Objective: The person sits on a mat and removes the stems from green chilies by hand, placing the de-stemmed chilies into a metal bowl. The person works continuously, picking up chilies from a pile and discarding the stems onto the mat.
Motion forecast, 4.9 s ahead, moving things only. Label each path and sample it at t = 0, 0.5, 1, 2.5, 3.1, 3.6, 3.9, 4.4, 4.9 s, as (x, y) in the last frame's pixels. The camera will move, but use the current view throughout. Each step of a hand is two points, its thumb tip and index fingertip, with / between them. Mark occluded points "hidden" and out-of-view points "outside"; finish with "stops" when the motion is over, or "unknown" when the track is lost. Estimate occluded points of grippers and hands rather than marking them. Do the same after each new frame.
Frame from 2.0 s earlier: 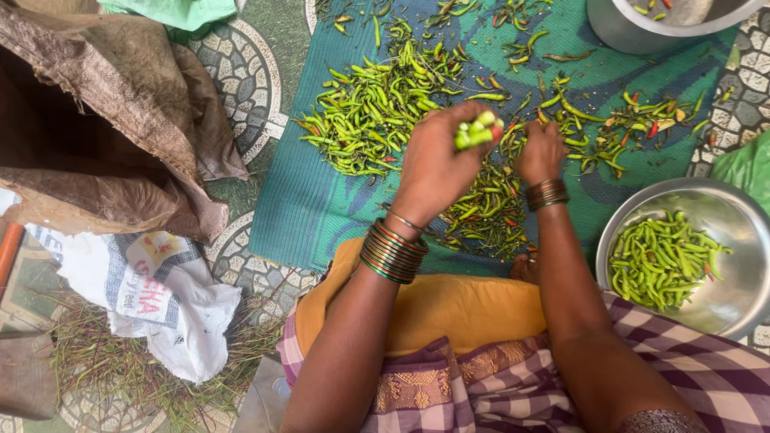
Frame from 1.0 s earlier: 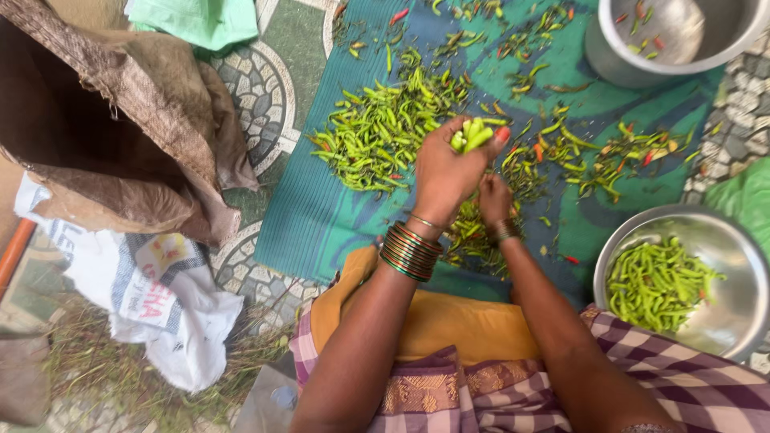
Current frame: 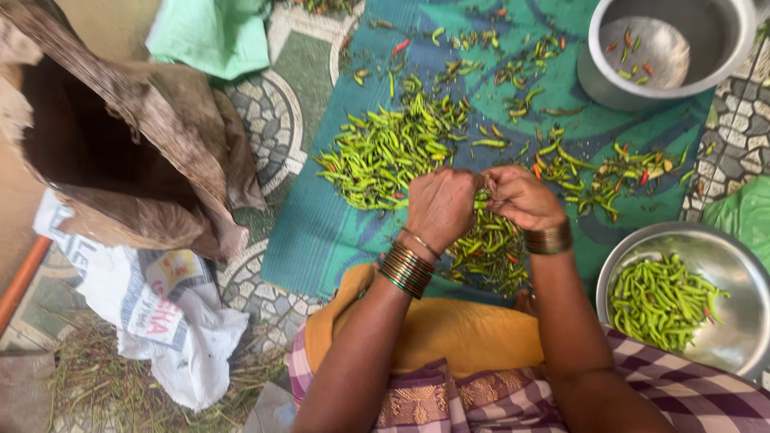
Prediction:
bunch of green chilies: (478, 192) (428, 155) (431, 166) (467, 205) (423, 152) (438, 163) (443, 165) (462, 179) (472, 203)
left hand: (468, 201)/(475, 192) (453, 150)/(449, 154) (463, 163)/(455, 171) (456, 214)/(462, 192) (450, 154)/(439, 148) (462, 167)/(454, 161) (469, 172)/(458, 164) (472, 189)/(451, 175) (465, 213)/(464, 194)
right hand: (492, 197)/(484, 187) (450, 204)/(449, 185) (454, 196)/(459, 195) (490, 190)/(486, 191) (468, 206)/(468, 196) (465, 204)/(462, 202) (465, 212)/(465, 206) (477, 184)/(474, 177) (483, 190)/(480, 189)

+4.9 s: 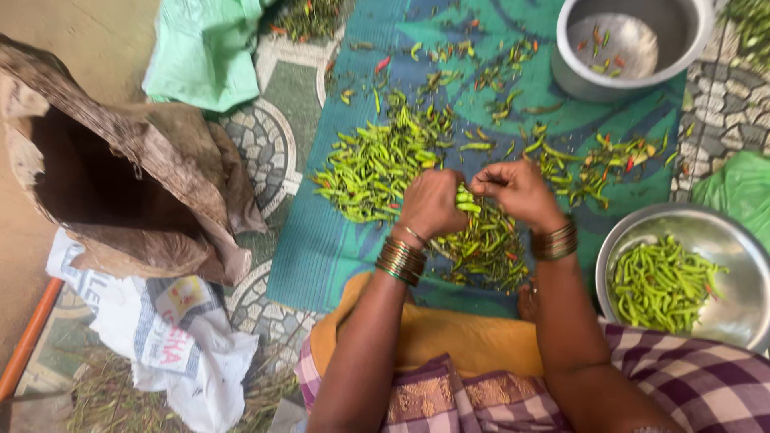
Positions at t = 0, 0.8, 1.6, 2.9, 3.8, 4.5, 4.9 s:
bunch of green chilies: (466, 200) (470, 182) (458, 163) (428, 167) (437, 164) (403, 182) (401, 176)
left hand: (460, 209)/(458, 191) (468, 194)/(458, 178) (485, 161)/(459, 159) (452, 168)/(444, 167) (461, 167)/(450, 154) (429, 182)/(415, 167) (428, 177)/(414, 162)
right hand: (477, 187)/(474, 186) (501, 223)/(495, 196) (493, 167)/(496, 159) (473, 159)/(475, 155) (524, 224)/(528, 199) (447, 238)/(448, 237) (451, 245)/(446, 234)

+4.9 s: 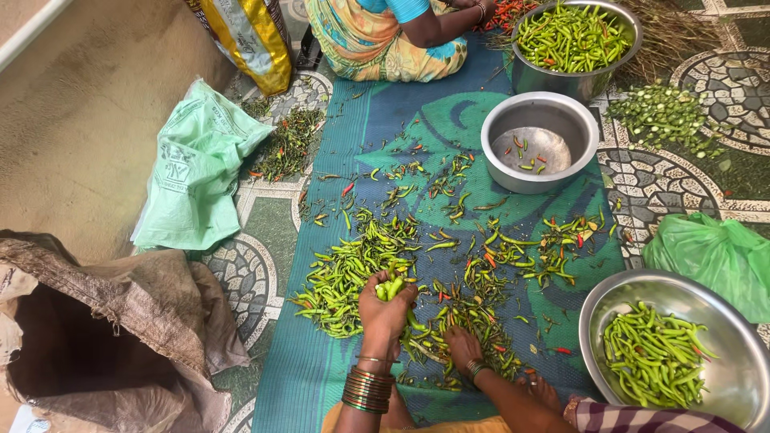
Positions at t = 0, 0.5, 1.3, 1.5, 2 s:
bunch of green chilies: (390, 289) (395, 287) (405, 283) (392, 282) (396, 276)
left hand: (415, 287)/(401, 274) (421, 285)/(405, 275) (431, 271)/(408, 266) (418, 270)/(403, 268) (420, 268)/(403, 260)
right hand: (452, 344)/(445, 333) (454, 313)/(449, 317) (436, 286)/(438, 284) (428, 292)/(429, 287) (513, 296)/(507, 269)

